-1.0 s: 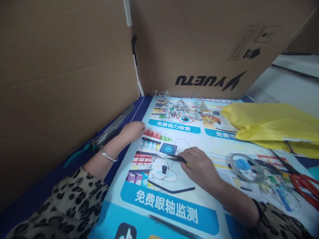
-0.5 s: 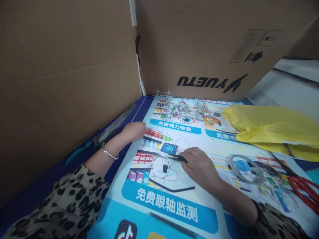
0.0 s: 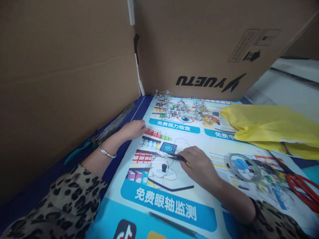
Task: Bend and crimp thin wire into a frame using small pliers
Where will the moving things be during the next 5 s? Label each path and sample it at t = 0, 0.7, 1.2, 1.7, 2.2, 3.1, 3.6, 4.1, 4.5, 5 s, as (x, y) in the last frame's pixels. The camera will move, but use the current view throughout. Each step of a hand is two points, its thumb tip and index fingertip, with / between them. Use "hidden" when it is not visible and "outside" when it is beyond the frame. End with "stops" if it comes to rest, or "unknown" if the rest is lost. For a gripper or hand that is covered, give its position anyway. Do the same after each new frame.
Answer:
small black and yellow pliers: (178, 158) (179, 158) (179, 158) (178, 158) (178, 157) (179, 158) (179, 157) (179, 157) (186, 144) (186, 144)
thin silver wire piece: hidden hidden hidden hidden hidden hidden (147, 132) (154, 132) (173, 140) (177, 145)
left hand: (143, 129)/(143, 131) (144, 133)/(142, 136) (144, 132)/(142, 134) (144, 134)/(142, 133) (144, 132)/(141, 135) (142, 133)/(141, 136) (143, 133)/(142, 136) (152, 131)/(153, 132) (168, 140)/(169, 141) (175, 147)/(174, 149)
right hand: (182, 159)/(178, 156) (182, 159)/(178, 156) (182, 160)/(178, 156) (182, 159)/(178, 156) (182, 160)/(178, 156) (182, 159)/(178, 156) (182, 160)/(178, 156) (182, 158)/(178, 155) (179, 149)/(178, 145) (180, 149)/(180, 146)

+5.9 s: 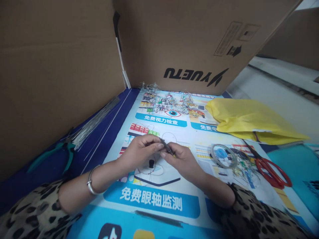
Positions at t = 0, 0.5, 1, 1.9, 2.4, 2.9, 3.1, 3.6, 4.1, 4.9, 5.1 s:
small black and yellow pliers: (168, 148) (166, 152) (166, 153) (165, 154) (165, 155) (165, 156) (165, 156) (165, 158) (166, 161) (165, 157) (165, 157)
thin silver wire piece: (161, 144) (149, 143) (149, 145) (150, 147) (150, 147) (150, 148) (150, 148) (151, 150) (153, 154) (150, 150) (150, 150)
left hand: (162, 145)/(164, 148) (147, 132)/(146, 139) (148, 134)/(147, 142) (150, 138)/(149, 145) (151, 138)/(148, 145) (152, 139)/(149, 145) (152, 139)/(148, 145) (152, 143)/(151, 148) (153, 146)/(153, 151) (152, 142)/(150, 148) (152, 143)/(151, 148)
right hand: (163, 153)/(166, 156) (166, 152)/(165, 150) (165, 153)/(166, 147) (169, 152)/(165, 149) (168, 153)/(165, 149) (166, 157)/(164, 150) (165, 158)/(164, 150) (163, 163)/(168, 162) (163, 165)/(163, 164) (167, 157)/(164, 150) (167, 156)/(165, 150)

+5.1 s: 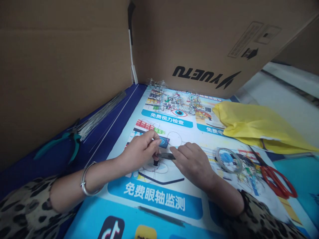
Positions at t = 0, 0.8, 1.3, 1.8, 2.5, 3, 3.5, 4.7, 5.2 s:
small black and yellow pliers: (170, 156) (176, 148) (174, 149) (169, 155) (168, 158) stops
thin silver wire piece: (157, 148) (158, 139) (154, 140) (154, 148) (154, 150) (154, 151) (154, 151) (154, 151) (156, 153)
left hand: (160, 141)/(158, 146) (157, 134)/(157, 140) (155, 133)/(152, 140) (159, 137)/(153, 147) (160, 140)/(154, 149) (159, 141)/(154, 151) (159, 141)/(153, 150) (158, 142)/(153, 150) (159, 147)/(155, 153)
right hand: (173, 155)/(170, 150) (173, 152)/(173, 146) (171, 152)/(171, 147) (171, 153)/(169, 148) (172, 156)/(167, 150) (171, 155)/(167, 149) (171, 155)/(168, 150) (171, 158)/(168, 151) (166, 164)/(169, 159)

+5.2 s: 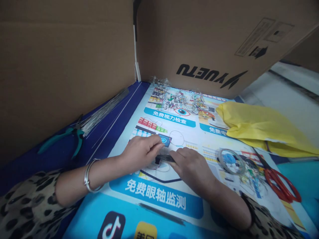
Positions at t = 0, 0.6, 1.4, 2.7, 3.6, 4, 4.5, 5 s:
small black and yellow pliers: (169, 158) (171, 154) (175, 149) (177, 153) (176, 152) (177, 152) (177, 151) (173, 152)
thin silver wire piece: (158, 151) (159, 147) (161, 143) (155, 142) (154, 144) (153, 143) (156, 142) (160, 146)
left hand: (161, 145)/(157, 151) (160, 142)/(157, 146) (159, 143)/(158, 145) (152, 139)/(151, 139) (153, 143)/(149, 145) (152, 145)/(152, 141) (152, 143)/(153, 142) (159, 145)/(160, 148)
right hand: (168, 162)/(171, 158) (170, 158)/(171, 154) (172, 152)/(173, 151) (176, 156)/(177, 150) (175, 156)/(175, 149) (174, 155)/(174, 149) (174, 154)/(174, 149) (170, 155)/(171, 150)

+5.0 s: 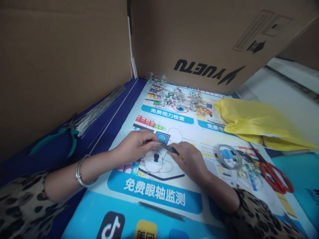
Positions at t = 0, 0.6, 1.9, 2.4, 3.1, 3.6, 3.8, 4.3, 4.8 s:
left hand: (158, 143)/(158, 146) (160, 142)/(161, 146) (153, 139)/(150, 141) (150, 141)/(148, 144) (152, 139)/(151, 142) stops
right hand: (169, 152)/(169, 147) (168, 154)/(168, 149) (171, 153)/(172, 148) (171, 152)/(172, 148) (175, 152)/(174, 145) (175, 152)/(174, 145) stops

